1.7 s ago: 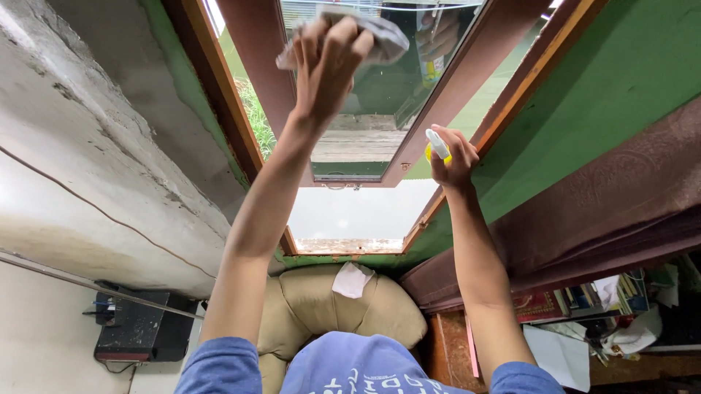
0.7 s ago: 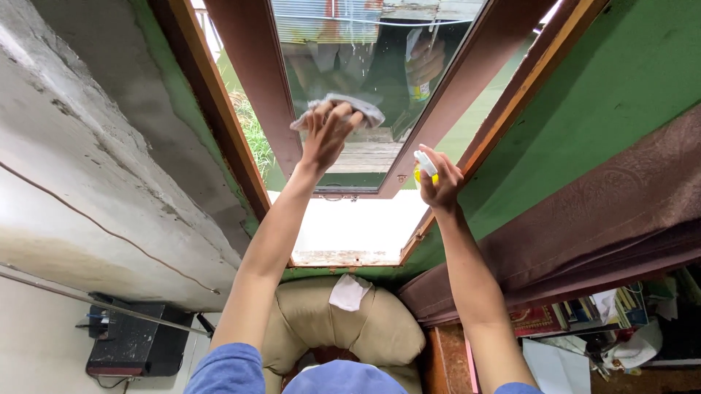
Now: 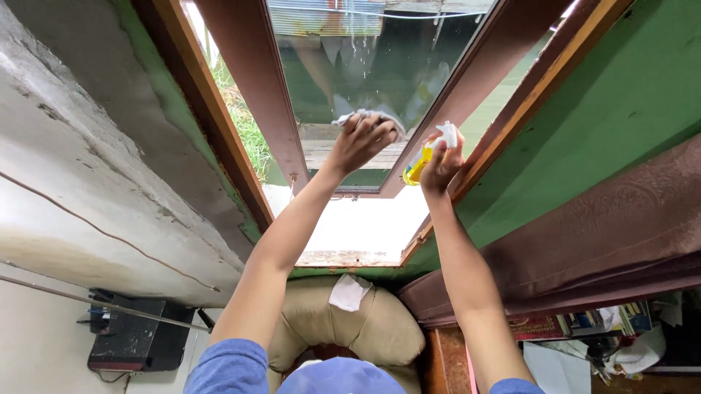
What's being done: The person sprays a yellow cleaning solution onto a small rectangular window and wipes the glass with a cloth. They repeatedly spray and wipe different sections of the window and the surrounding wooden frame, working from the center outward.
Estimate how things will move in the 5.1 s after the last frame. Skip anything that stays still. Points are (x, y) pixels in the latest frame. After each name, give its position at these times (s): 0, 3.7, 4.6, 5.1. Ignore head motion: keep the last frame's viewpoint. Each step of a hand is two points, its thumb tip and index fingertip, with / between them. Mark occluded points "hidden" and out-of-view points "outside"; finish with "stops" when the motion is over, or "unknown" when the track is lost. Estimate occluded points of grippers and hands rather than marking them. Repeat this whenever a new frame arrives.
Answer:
grey-white cleaning cloth: (372, 121) (311, 48) (361, 42) (390, 39)
yellow spray bottle: (425, 159) (438, 159) (438, 164) (438, 167)
left hand: (386, 129)/(388, 132) (357, 68)/(372, 50) (369, 47)/(380, 38) (398, 57)/(425, 41)
right hand: (445, 148)/(442, 127) (454, 149)/(460, 138) (451, 149)/(449, 139) (451, 155)/(448, 137)

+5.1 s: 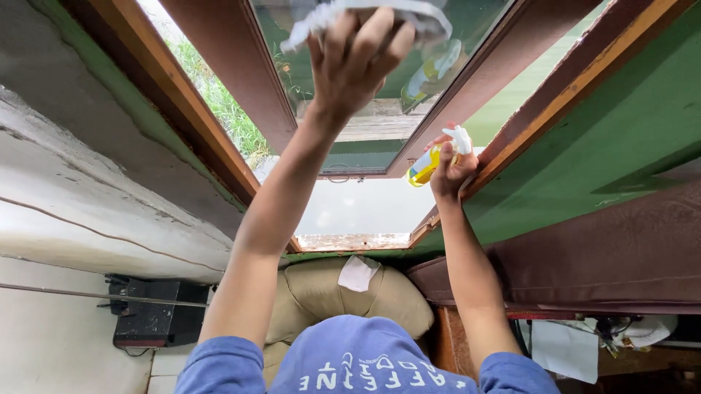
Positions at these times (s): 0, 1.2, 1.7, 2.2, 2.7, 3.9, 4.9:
grey-white cleaning cloth: (367, 20) hidden (366, 122) (258, 109) (226, 95) (225, 108) (217, 102)
yellow spray bottle: (434, 160) (423, 182) (425, 180) (401, 151) (329, 64) (464, 72) (386, 84)
right hand: (448, 146)/(445, 124) (412, 180)/(413, 163) (413, 179)/(414, 162) (402, 131)/(400, 114) (304, 27)/outside (494, 4)/outside (374, 45)/(381, 20)

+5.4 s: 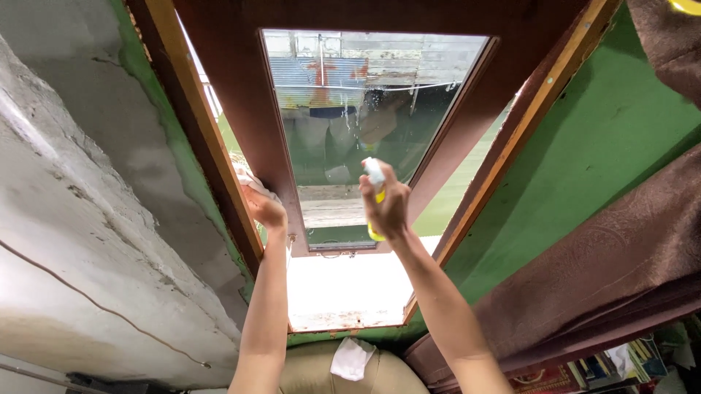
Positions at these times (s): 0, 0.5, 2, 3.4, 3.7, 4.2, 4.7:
grey-white cleaning cloth: (254, 183) (257, 188) (322, 247) (348, 288) (355, 289) (387, 254) (388, 256)
yellow spray bottle: (376, 199) (348, 212) (391, 252) (360, 253) (357, 249) (357, 259) (346, 261)
left hand: (232, 185)/(265, 195) (235, 188)/(267, 197) (325, 249)/(327, 248) (352, 274)/(345, 259) (351, 272)/(343, 259) (352, 281)/(349, 264) (351, 280)/(343, 264)
right hand: (360, 177)/(364, 163) (329, 195)/(331, 185) (389, 237)/(393, 234) (353, 288)/(355, 281) (368, 277)/(366, 272) (403, 243)/(401, 242) (413, 245)/(387, 238)

